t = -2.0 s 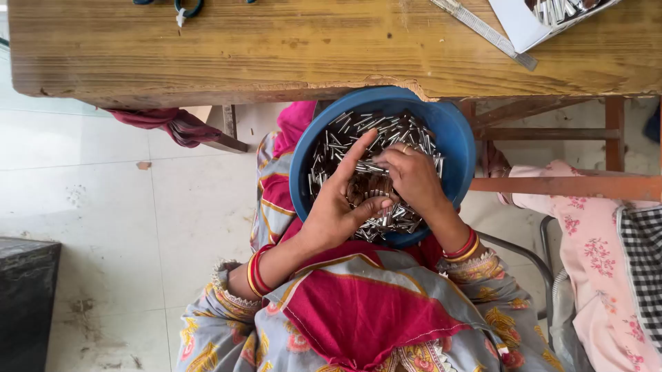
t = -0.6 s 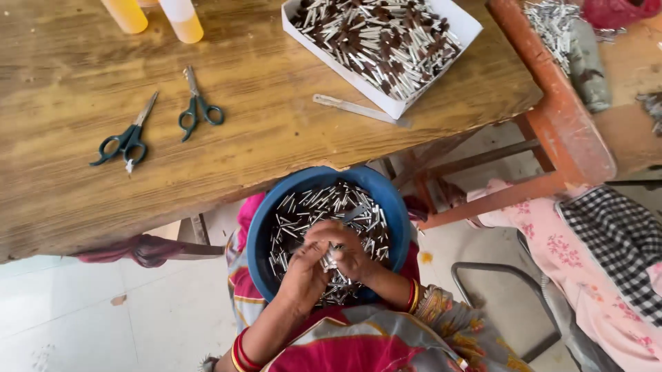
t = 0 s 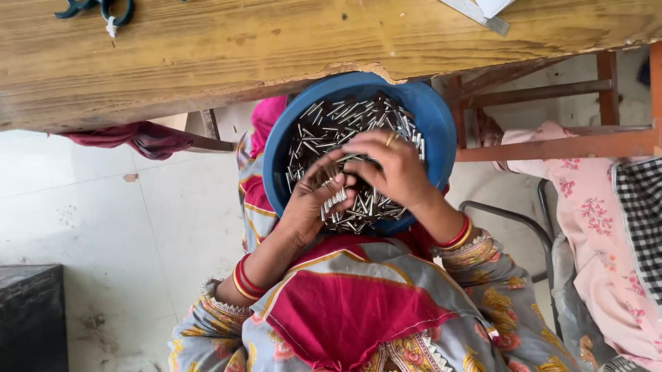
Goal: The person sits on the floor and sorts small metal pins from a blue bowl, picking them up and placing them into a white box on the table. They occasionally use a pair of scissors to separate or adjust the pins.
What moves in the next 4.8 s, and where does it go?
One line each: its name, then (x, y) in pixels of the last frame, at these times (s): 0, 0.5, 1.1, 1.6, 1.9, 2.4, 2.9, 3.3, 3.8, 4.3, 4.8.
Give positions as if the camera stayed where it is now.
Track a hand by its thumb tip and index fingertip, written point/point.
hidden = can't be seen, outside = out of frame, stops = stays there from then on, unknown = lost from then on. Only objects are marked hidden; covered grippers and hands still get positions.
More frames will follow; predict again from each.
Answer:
metal comb: (368, 157) (354, 170) (362, 149) (355, 158) (359, 151) (362, 153) (361, 146) (361, 146) (369, 138) (351, 171) (355, 179)
bunch of metal brush tips with brown bristles: (333, 196) (323, 169) (346, 182) (336, 177) (342, 182) (344, 186) (344, 195) (341, 209) (328, 179) (328, 174) (329, 173)
left hand: (344, 184)/(346, 165) (336, 171)/(315, 126) (357, 192)/(322, 122) (353, 190)/(311, 124) (358, 190)/(317, 123) (360, 197)/(321, 124) (345, 175)/(353, 167) (345, 200)/(347, 182) (335, 165)/(333, 138) (348, 178)/(302, 116) (349, 184)/(311, 122)
right hand: (343, 169)/(341, 152) (367, 158)/(363, 158) (374, 149)/(365, 149) (368, 155)/(360, 154) (370, 156)/(364, 154) (374, 154)/(365, 155) (337, 219)/(329, 165) (329, 224)/(312, 186) (374, 147)/(370, 136) (370, 157)/(363, 157) (372, 162)/(366, 161)

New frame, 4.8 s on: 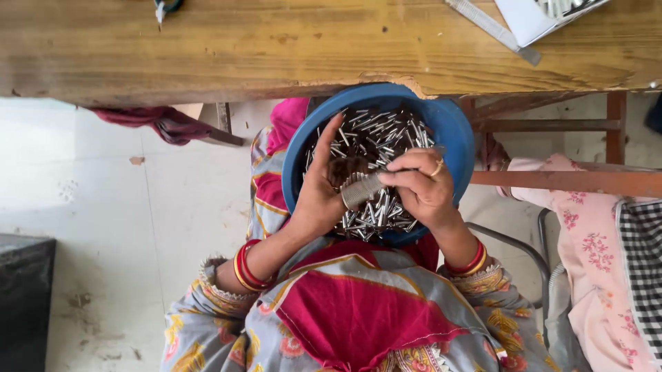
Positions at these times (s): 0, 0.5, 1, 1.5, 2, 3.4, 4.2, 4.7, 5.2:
metal comb: (374, 183) (381, 179) (377, 158) (377, 153) (380, 147) (373, 174) (376, 173) (382, 182) (419, 157)
bunch of metal brush tips with brown bristles: (351, 174) (350, 168) (360, 176) (366, 191) (363, 214) (353, 174) (358, 172) (346, 175) (373, 201)
left hand: (369, 187)/(338, 121) (378, 181)/(338, 108) (381, 192)/(355, 114) (383, 199)/(368, 128) (372, 193)/(378, 175) (367, 184)/(338, 120) (373, 196)/(355, 128) (369, 187)/(337, 116) (368, 177)/(377, 171)
right hand: (393, 168)/(388, 165) (391, 159)/(385, 155) (393, 157)/(386, 157) (390, 157)/(386, 153) (357, 231)/(350, 192) (391, 158)/(382, 158) (392, 162)/(386, 161) (387, 168)/(382, 164) (368, 214)/(352, 178)

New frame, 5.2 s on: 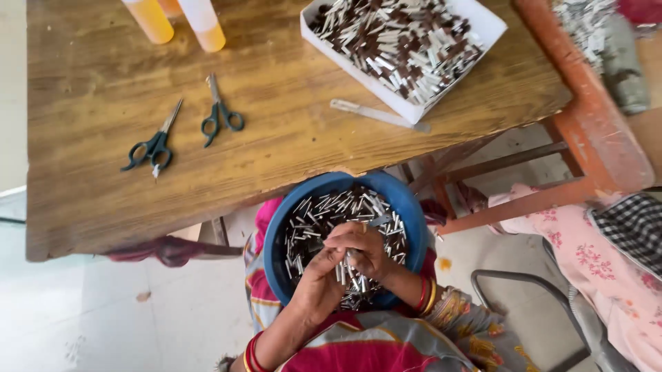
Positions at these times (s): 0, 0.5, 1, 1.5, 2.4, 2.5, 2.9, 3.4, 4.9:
metal comb: (374, 222) (374, 222) (357, 232) (338, 243) (326, 232) (318, 253) (328, 234) (364, 217) (345, 202)
bunch of metal brush tips with brown bristles: (344, 269) (334, 273) (318, 247) (322, 249) (309, 245) (311, 245) (331, 258) (393, 132) hidden
left hand: (337, 249)/(346, 242) (333, 261)/(334, 237) (317, 236)/(314, 218) (333, 254)/(301, 208) (319, 247)/(309, 217) (323, 250)/(297, 212) (346, 269)/(310, 211) (397, 138)/(406, 103) (337, 226)/(337, 213)
right hand: (339, 280)/(320, 252) (330, 289)/(304, 246) (345, 245)/(340, 233) (353, 233)/(338, 231) (348, 235)/(339, 224) (342, 239)/(330, 235) (349, 231)/(340, 228) (366, 224)/(363, 213) (345, 215)/(341, 209)

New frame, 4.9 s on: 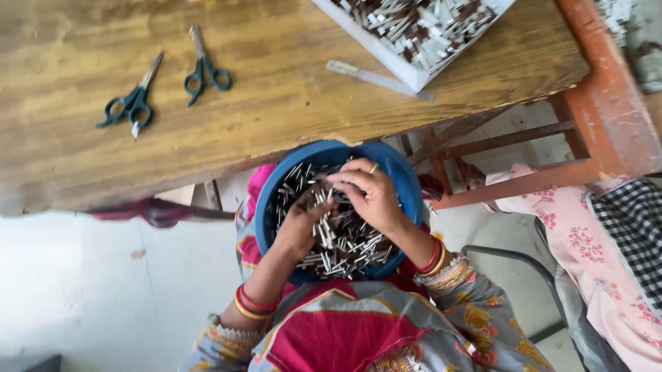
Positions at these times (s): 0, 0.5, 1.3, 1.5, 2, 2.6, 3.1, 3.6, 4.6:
metal comb: (333, 180) (350, 183) stops
bunch of metal brush tips with brown bristles: (322, 205) (324, 214) (310, 208) (327, 216) (311, 209) (322, 225) (321, 224) (321, 223) (326, 228)
left hand: (328, 201)/(329, 187) (337, 214)/(332, 189) (304, 190)/(308, 186) (327, 202)/(330, 191) (310, 194)/(313, 185) (322, 202)/(327, 189) (334, 231)/(298, 180) (335, 224)/(303, 173) (341, 238)/(321, 185)
right hand: (335, 190)/(332, 183) (317, 241)/(307, 183) (340, 224)/(335, 212) (320, 242)/(307, 189) (324, 206)/(315, 195) (319, 268)/(280, 210) (317, 234)/(302, 212) (337, 218)/(320, 209) (325, 228)/(317, 221)

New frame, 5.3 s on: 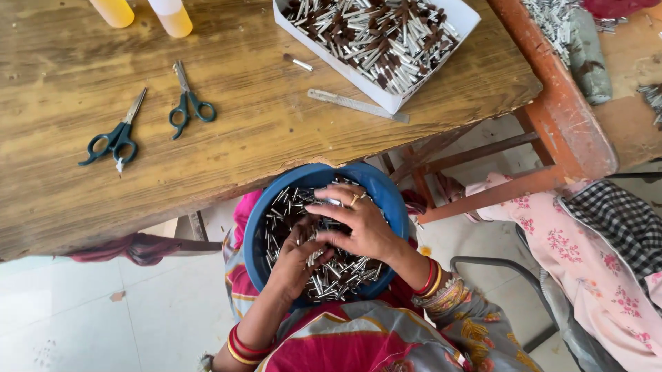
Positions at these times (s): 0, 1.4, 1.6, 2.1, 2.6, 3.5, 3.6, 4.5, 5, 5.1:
metal comb: (335, 200) (335, 200) (335, 200) (332, 199) (315, 222) (319, 219) (325, 233) (334, 215) stops
bunch of metal brush tips with brown bristles: (313, 248) (320, 272) (321, 255) (309, 253) (305, 240) (306, 240) (301, 237) (320, 266) (309, 262) (307, 272)
left hand: (321, 238)/(316, 217) (335, 269)/(321, 207) (343, 265)/(346, 240) (313, 238)/(313, 219) (319, 247)/(287, 201) (323, 244)/(288, 191) (321, 242)/(283, 192) (322, 239)/(323, 228) (321, 261)/(320, 232) (321, 257)/(324, 231)
right hand: (318, 237)/(310, 207) (321, 266)/(333, 260) (319, 281)/(300, 231) (332, 204)/(334, 197) (332, 220)/(315, 221) (334, 219)/(324, 217) (335, 222)/(327, 222) (316, 285)/(300, 240) (311, 296)/(288, 244) (305, 299)/(279, 260)

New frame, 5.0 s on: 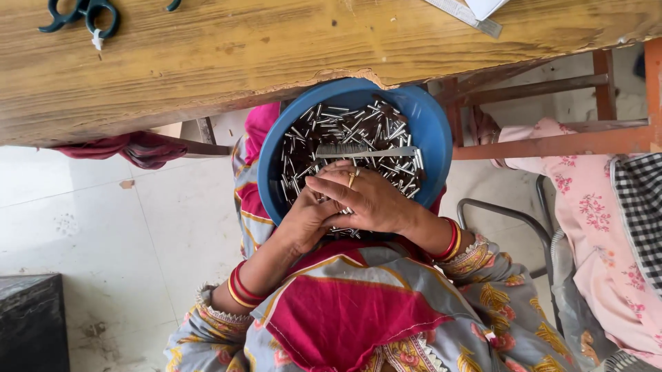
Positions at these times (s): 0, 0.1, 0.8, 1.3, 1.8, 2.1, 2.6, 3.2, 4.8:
metal comb: (365, 152) (365, 152) (344, 167) (352, 179) (355, 182) (352, 176) (353, 166) (359, 159) (374, 186)
bunch of metal brush tips with brown bristles: (329, 202) (326, 212) (326, 173) (326, 174) (322, 177) (327, 171) (320, 175) (320, 174) hidden
left hand: (343, 202)/(344, 168) (343, 198)/(348, 167) (343, 183)/(316, 128) (352, 189)/(311, 120) (353, 188)/(312, 120) (350, 186)/(314, 121) (348, 186)/(311, 120) (326, 157)/(331, 142) unknown
right hand: (327, 237)/(311, 182) (320, 240)/(299, 198) (369, 160)/(349, 160) (365, 167)/(361, 172) (367, 170)/(363, 174) (369, 164)/(361, 167) (362, 159)/(360, 158) (361, 162)/(358, 155) unknown

